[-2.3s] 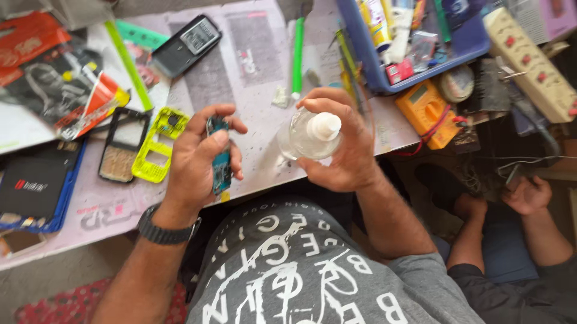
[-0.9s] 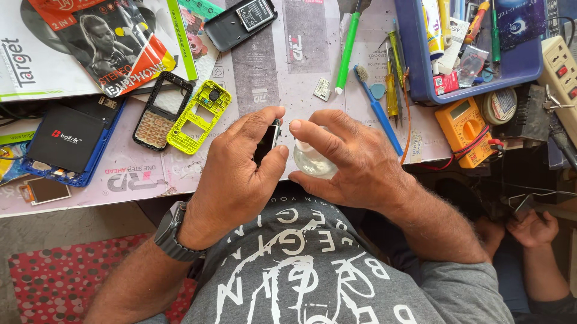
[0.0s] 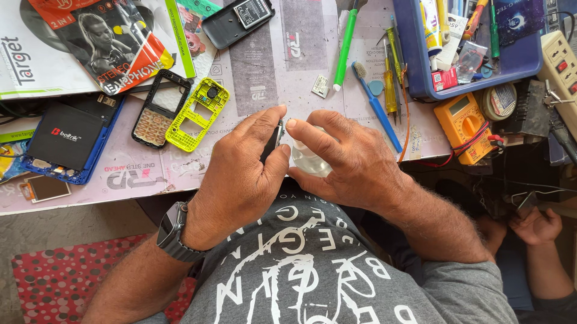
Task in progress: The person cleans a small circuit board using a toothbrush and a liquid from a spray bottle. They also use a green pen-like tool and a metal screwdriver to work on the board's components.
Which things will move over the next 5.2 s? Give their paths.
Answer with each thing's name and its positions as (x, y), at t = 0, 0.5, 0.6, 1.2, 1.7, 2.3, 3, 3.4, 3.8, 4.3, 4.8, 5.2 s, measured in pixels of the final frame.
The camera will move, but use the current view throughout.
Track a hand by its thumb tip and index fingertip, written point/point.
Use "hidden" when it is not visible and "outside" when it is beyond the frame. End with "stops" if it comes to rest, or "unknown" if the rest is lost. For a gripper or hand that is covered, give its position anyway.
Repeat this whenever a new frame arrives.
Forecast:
teal phone circuit board: (274, 142) (271, 141) (268, 140) (266, 142) (323, 94) (332, 130) (307, 101) (262, 153) (244, 169) (281, 144) (283, 149) (283, 151)
clear spray bottle: (308, 155) (351, 114) (362, 107) (371, 135) (371, 135) (371, 135) (371, 135) (336, 141) (483, 127) (475, 136) stops
blue toothbrush: (377, 107) (376, 106) (376, 106) (375, 105) (387, 101) (358, 126) (338, 141) (334, 123) (525, 134) (420, 184) (313, 152) (313, 154)
left hand: (283, 147)/(281, 107) (279, 147)/(276, 108) (277, 146)/(275, 109) (280, 129)/(297, 99) (354, 111)/(347, 84) (359, 143)/(374, 124) (336, 119)/(338, 88) (260, 96)/(269, 83) (241, 146)/(248, 118) (287, 155)/(299, 112) (286, 162)/(299, 122) (285, 164)/(300, 127)
right hand: (294, 172)/(293, 119) (313, 132)/(359, 66) (319, 128)/(390, 57) (377, 119)/(391, 107) (397, 119)/(399, 111) (360, 138)/(352, 114) (340, 177)/(349, 147) (295, 171)/(356, 106) (426, 141)/(517, 123) (420, 186)/(431, 165) (331, 164)/(316, 149) (331, 164)/(315, 149)

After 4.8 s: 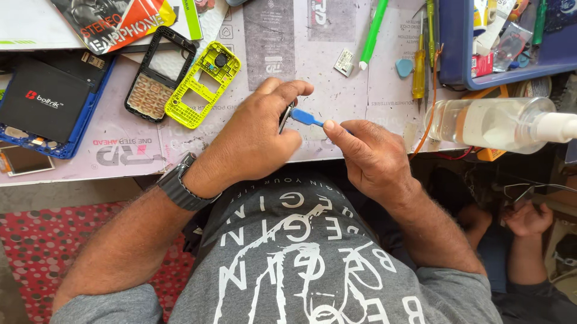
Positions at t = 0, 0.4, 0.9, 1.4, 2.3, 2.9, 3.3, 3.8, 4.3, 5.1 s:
left hand: (288, 132)/(308, 86) (286, 135)/(308, 92) (286, 134)/(306, 98) (288, 133)/(306, 102) stops

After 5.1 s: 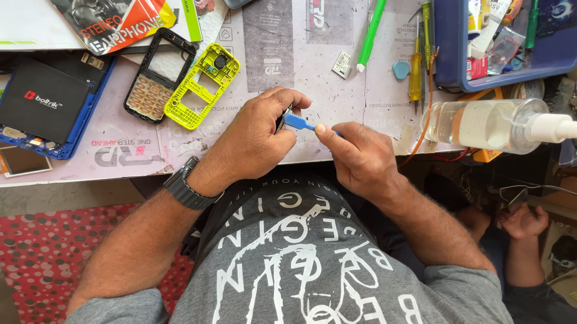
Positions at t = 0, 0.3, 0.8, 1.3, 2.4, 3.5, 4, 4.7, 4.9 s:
teal phone circuit board: (283, 121) (273, 118) (283, 102) (305, 95) (314, 99) (315, 105) (315, 108) (309, 112) (308, 114)
blue toothbrush: (313, 127) (366, 94) (406, 100) stops
left hand: (284, 132)/(301, 106) (283, 130)/(307, 94) (283, 89)/(304, 46) (292, 96)/(292, 51) (289, 83)/(305, 54) (288, 83)/(304, 65) (286, 79)/(298, 71) (288, 82)/(296, 81) (286, 87)/(292, 85)
right hand: (332, 142)/(318, 124) (372, 115)/(371, 100) (268, 174)/(302, 114) (329, 114)/(310, 96) (339, 97)/(286, 114) (337, 100)/(289, 112) (341, 108)/(294, 115) (327, 120)/(290, 112) (318, 124)/(288, 110)

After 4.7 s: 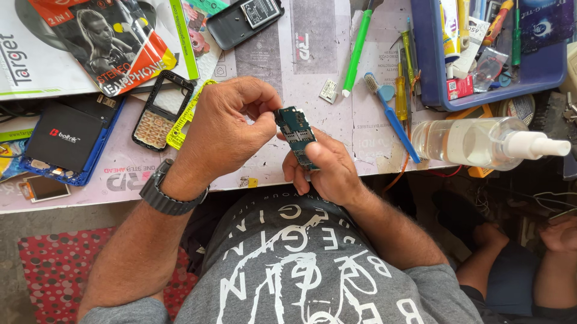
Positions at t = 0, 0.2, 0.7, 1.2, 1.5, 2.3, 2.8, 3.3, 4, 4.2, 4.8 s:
left hand: (273, 112)/(281, 111) (272, 116)/(278, 115) (272, 123)/(272, 121) (280, 121)/(290, 106) (294, 119)/(293, 117) (296, 117)/(289, 119) (293, 116)/(288, 120) (291, 123)/(289, 123) (291, 120)/(286, 118) stops
right hand: (315, 142)/(283, 136) (307, 146)/(282, 134) (306, 149)/(280, 139) (310, 150)/(282, 144) (304, 154)/(284, 149) (296, 157)/(282, 140) (294, 155)/(283, 136) (298, 158)/(283, 144) (302, 152)/(300, 156) stops

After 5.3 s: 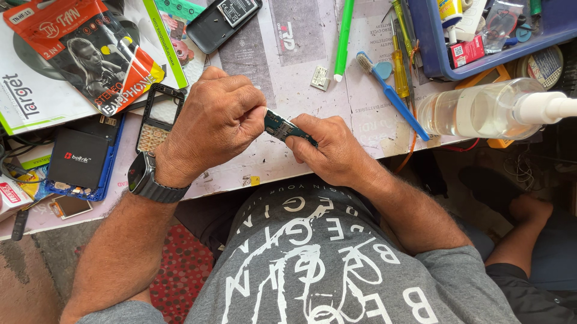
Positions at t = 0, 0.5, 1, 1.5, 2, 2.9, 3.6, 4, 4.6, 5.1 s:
teal phone circuit board: (287, 129) (292, 121) (294, 130) (294, 119) (273, 107) (250, 111) (254, 115) (256, 118) (259, 121) (253, 128)
yellow screwdriver: (398, 67) (398, 67) (398, 67) (398, 67) (398, 67) (411, 28) (349, 80) stops
metal tweezers: (408, 78) (408, 78) (408, 78) (408, 78) (408, 78) hidden hidden hidden (421, 45) (453, 39)
left hand: (265, 109)/(260, 112) (259, 102)/(264, 97) (254, 120)/(264, 108) (267, 122)/(279, 89) (251, 100)/(268, 55) (233, 78)/(270, 62) unknown
right hand: (289, 140)/(289, 139) (298, 135)/(294, 138) (306, 139)/(296, 140) (304, 132)/(293, 130) (323, 117)/(317, 112) (404, 51)/(426, 20) (383, 82)/(379, 49) (396, 69)/(411, 52) (383, 51)/(396, 33) (403, 40)/(407, 26)

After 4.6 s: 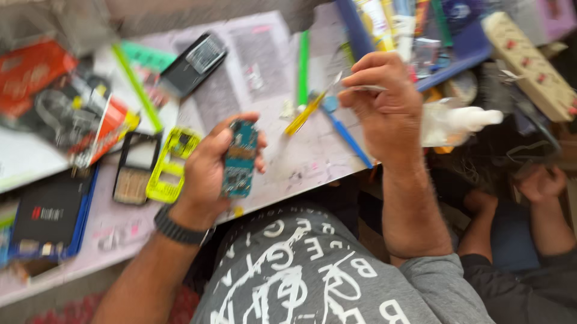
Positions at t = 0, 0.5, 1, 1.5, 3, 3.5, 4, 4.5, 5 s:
metal tweezers: (368, 88) (399, 86) (301, 127) (305, 133) (303, 138) (319, 140) (316, 141) (312, 142) (310, 141)
left hand: (223, 131)/(255, 116) (214, 138)/(248, 126) (224, 136)/(253, 124) (225, 136)/(251, 125) (221, 133)/(245, 127) stops
right hand: (340, 94)/(348, 81) (356, 89)/(357, 78) (283, 131)/(291, 112) (279, 135)/(288, 119) (278, 137)/(286, 121) (295, 140)/(306, 125) (291, 140)/(301, 126) (285, 140)/(298, 128) (284, 138)/(296, 127)

